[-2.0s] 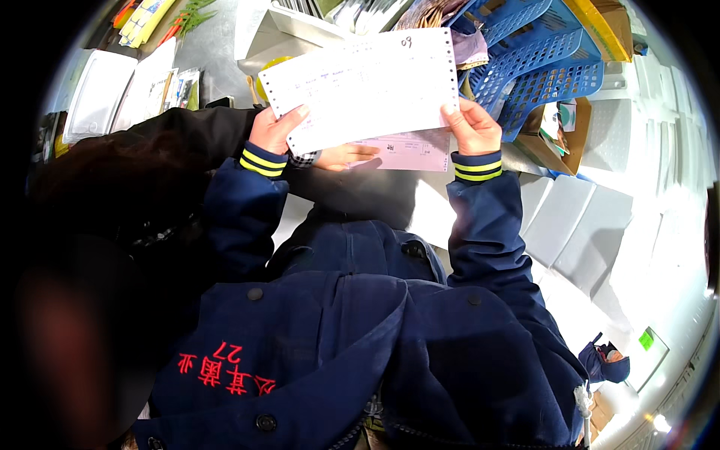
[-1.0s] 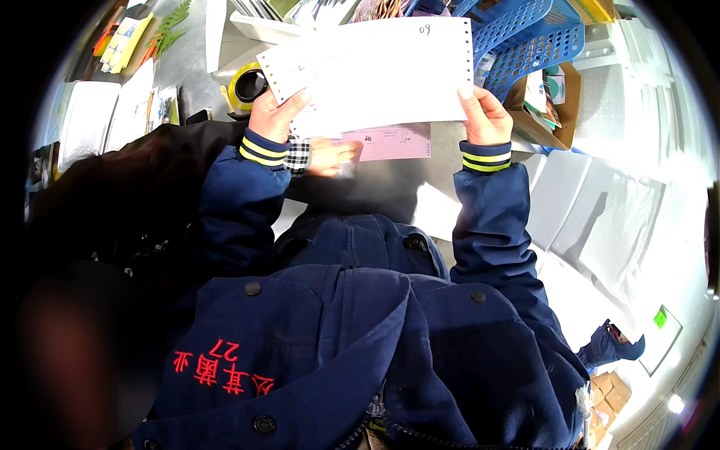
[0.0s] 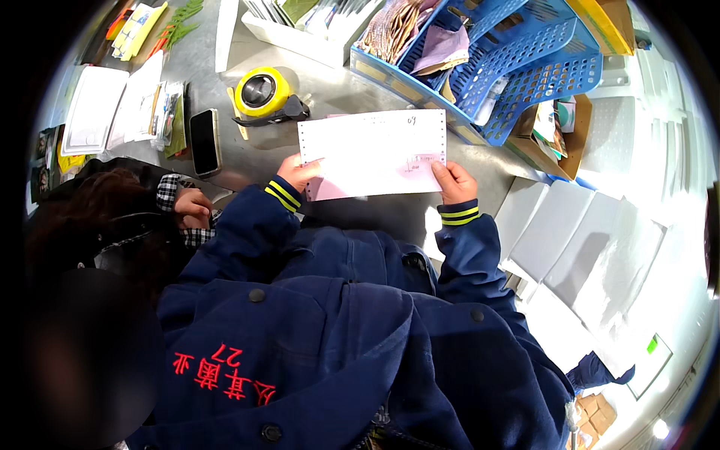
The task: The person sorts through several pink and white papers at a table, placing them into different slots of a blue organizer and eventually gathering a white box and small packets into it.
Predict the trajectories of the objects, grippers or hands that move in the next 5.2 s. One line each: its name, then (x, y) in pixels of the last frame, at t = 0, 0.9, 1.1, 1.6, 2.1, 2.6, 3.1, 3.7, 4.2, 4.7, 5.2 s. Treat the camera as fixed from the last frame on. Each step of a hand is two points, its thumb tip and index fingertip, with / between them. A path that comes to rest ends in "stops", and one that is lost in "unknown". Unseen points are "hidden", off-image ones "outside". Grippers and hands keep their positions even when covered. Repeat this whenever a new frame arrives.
pink form marked 09: (374, 153) (375, 153) (386, 152) (380, 147) (382, 147) (403, 161) (392, 129) (419, 74) (530, 63) (500, 63) (491, 59)
left hand: (323, 161)/(328, 152) (354, 160)/(356, 141) (326, 158)/(314, 140) (330, 153)/(317, 132) (333, 154)/(321, 129) (343, 160)/(345, 133) (360, 148)/(365, 136) (338, 118)/(345, 105) (468, 88)/(476, 64) (471, 84)/(470, 60) (449, 91)/(458, 69)
right hand: (435, 164)/(431, 163) (428, 164)/(425, 166) (437, 167)/(432, 169) (430, 164)/(448, 154) (421, 158)/(426, 157) (453, 180)/(452, 167) (473, 149)/(472, 131) (495, 122)/(495, 116) (494, 173)/(494, 167) (494, 182)/(493, 175) (477, 159)/(475, 153)

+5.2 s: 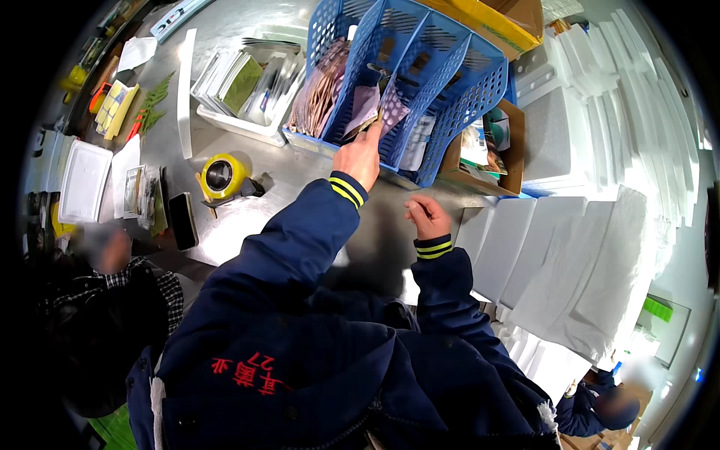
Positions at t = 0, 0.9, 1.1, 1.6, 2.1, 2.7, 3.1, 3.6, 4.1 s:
pink form marked 09: (390, 110) (382, 122) (384, 128) (382, 129) (378, 135) (386, 131) stops
left hand: (373, 148)/(377, 125) (300, 238)/(300, 224) (299, 239)/(299, 226) (303, 236)/(303, 225) (299, 238)/(300, 227) (294, 280)/(293, 269) (296, 325)/(295, 313) (266, 393)/(283, 397) (448, 377)/(463, 352)
right hand: (413, 204)/(411, 198) (372, 140)/(397, 115) (390, 131)/(395, 122) (386, 137)/(396, 135) (382, 143)/(390, 141) (320, 281)/(315, 277) (300, 328)/(297, 325) (273, 423)/(276, 420) (531, 396)/(541, 380)

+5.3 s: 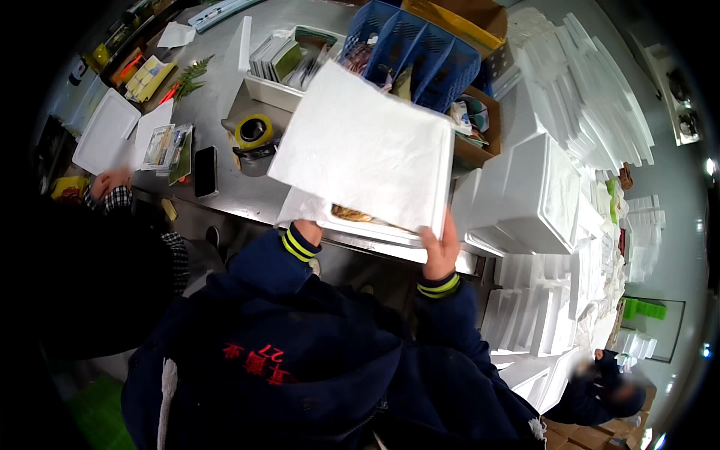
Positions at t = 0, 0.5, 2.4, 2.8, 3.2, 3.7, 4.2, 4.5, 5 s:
white foam box: (366, 169) (335, 197) (355, 192) stops
white paper liner sheet: (362, 146) (329, 183) (348, 187) (353, 191) (352, 195) (331, 191) stops
clear bag of sauce packets: hidden hidden (267, 171) (267, 171) (267, 171) (267, 177) (317, 153) (323, 160) (329, 167)
left hand: (334, 188)/(343, 166) (311, 174)/(311, 157) (357, 222)/(356, 192) (352, 224)/(358, 193) (347, 222)/(349, 198) (266, 194)/(276, 174) (317, 180)/(336, 174) (314, 194)/(330, 179) (253, 175)/(244, 170)
right hand: (432, 232)/(445, 203) (376, 216)/(387, 193) (350, 164)/(342, 148) (358, 169)/(349, 158) (359, 181)/(350, 167) (362, 182)/(357, 171) (396, 180)/(396, 173) (352, 195)/(353, 173) (342, 203)/(348, 180)

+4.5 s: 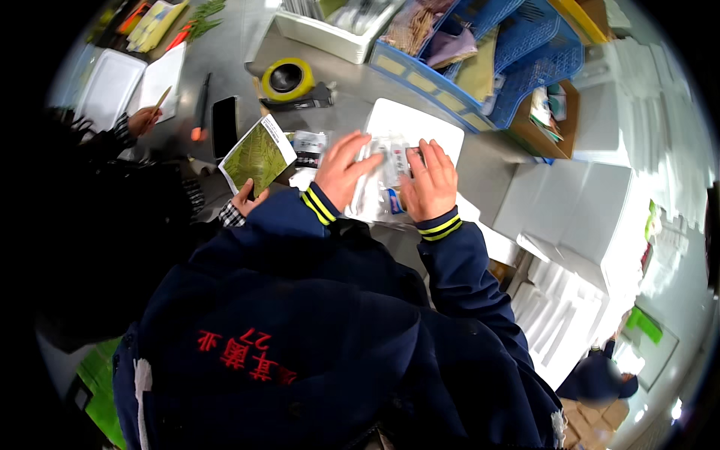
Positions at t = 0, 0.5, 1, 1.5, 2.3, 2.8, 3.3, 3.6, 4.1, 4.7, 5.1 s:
clear bag of sauce packets: (396, 178) (396, 171) (414, 174) (415, 177) (402, 181) (407, 177) (407, 184) (455, 193) (465, 198) (419, 185) (417, 184)
small bamboo knife: hidden hidden (244, 108) (401, 164) (425, 157) (428, 162) (442, 158) (485, 170) (486, 172) (435, 161) (436, 155)
green booklet: (257, 159) (257, 159) (257, 159) (257, 159) (232, 124) (237, 127) (225, 129) (294, 129) (403, 166) (405, 152) (410, 150)
left hand: (361, 171)/(384, 158) (280, 130)/(270, 125) (256, 126)/(240, 120) (384, 201)/(390, 173) (233, 134)/(221, 118) (230, 131)/(214, 124) (208, 129)/(201, 128) (262, 129)/(258, 120) (382, 180)/(391, 158) (395, 207)/(398, 169) (392, 206)/(394, 170)
right hand: (408, 180)/(414, 155) (392, 182)/(403, 155) (418, 181)/(427, 162) (413, 187)/(428, 162) (421, 172)/(443, 148) (415, 181)/(451, 158) (420, 177)/(436, 179) (466, 179)/(468, 177) (468, 179)/(466, 175) (434, 169)/(441, 168) (432, 169)/(440, 164)

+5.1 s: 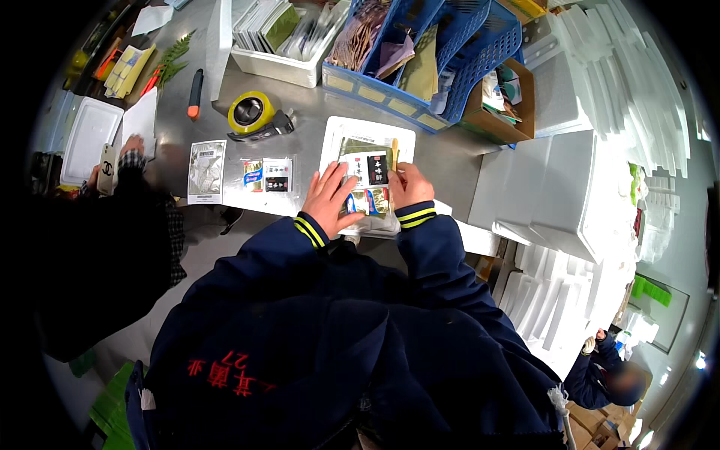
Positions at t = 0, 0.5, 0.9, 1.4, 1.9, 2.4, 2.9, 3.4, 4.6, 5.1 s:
small bamboo knife: (395, 161) (396, 159) (393, 161) (367, 174) (372, 172) (371, 172) (380, 185) stops
left hand: (359, 215)/(355, 180) (357, 214)/(355, 177) (355, 215)/(353, 179) (353, 215)/(350, 177) (365, 213)/(370, 179) (361, 214)/(368, 182) (357, 208)/(361, 177) (354, 200)/(355, 170) (354, 65)/(350, 49) (356, 74)/(349, 49)
right hand: (392, 173)/(400, 168) (391, 174)/(399, 164) (392, 176)/(396, 168) (369, 187)/(373, 179) (392, 179)/(394, 174) (386, 182)/(386, 179) (384, 183)/(383, 179) (393, 160)/(389, 162) (383, 56)/(388, 60) (400, 51)/(399, 55)

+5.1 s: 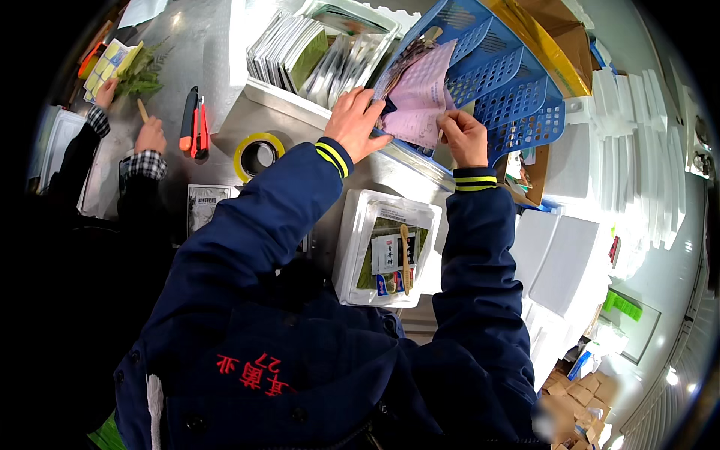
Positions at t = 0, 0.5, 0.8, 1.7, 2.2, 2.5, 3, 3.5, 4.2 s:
clear bag of sauce packets: (393, 263) (393, 263) (393, 263) (393, 263) (393, 263) (393, 263) (393, 263) (388, 257) (384, 250)
small bamboo knife: (405, 258) (405, 258) (405, 258) (405, 258) (405, 258) (405, 258) (405, 258) (401, 251) (392, 250)
pink form with printed table: (420, 96) (448, 138) (421, 191) (446, 222) (445, 229) (445, 228) (453, 226) (456, 241) (456, 241)
left hand: (386, 133)/(383, 101) (394, 128)/(388, 103) (323, 92)/(387, 121) (392, 218)/(395, 204) (381, 218)/(383, 201) (379, 215)/(382, 201) (370, 237)/(367, 217) (400, 276)/(405, 251) (390, 274)/(386, 245)
right hand: (440, 117)/(437, 119) (511, 156)/(505, 152) (502, 210)/(492, 208) (498, 258)/(494, 250) (501, 264)/(497, 256) (502, 263)/(497, 256) (467, 262)/(461, 264) (428, 270)/(432, 261) (393, 265)/(405, 246)

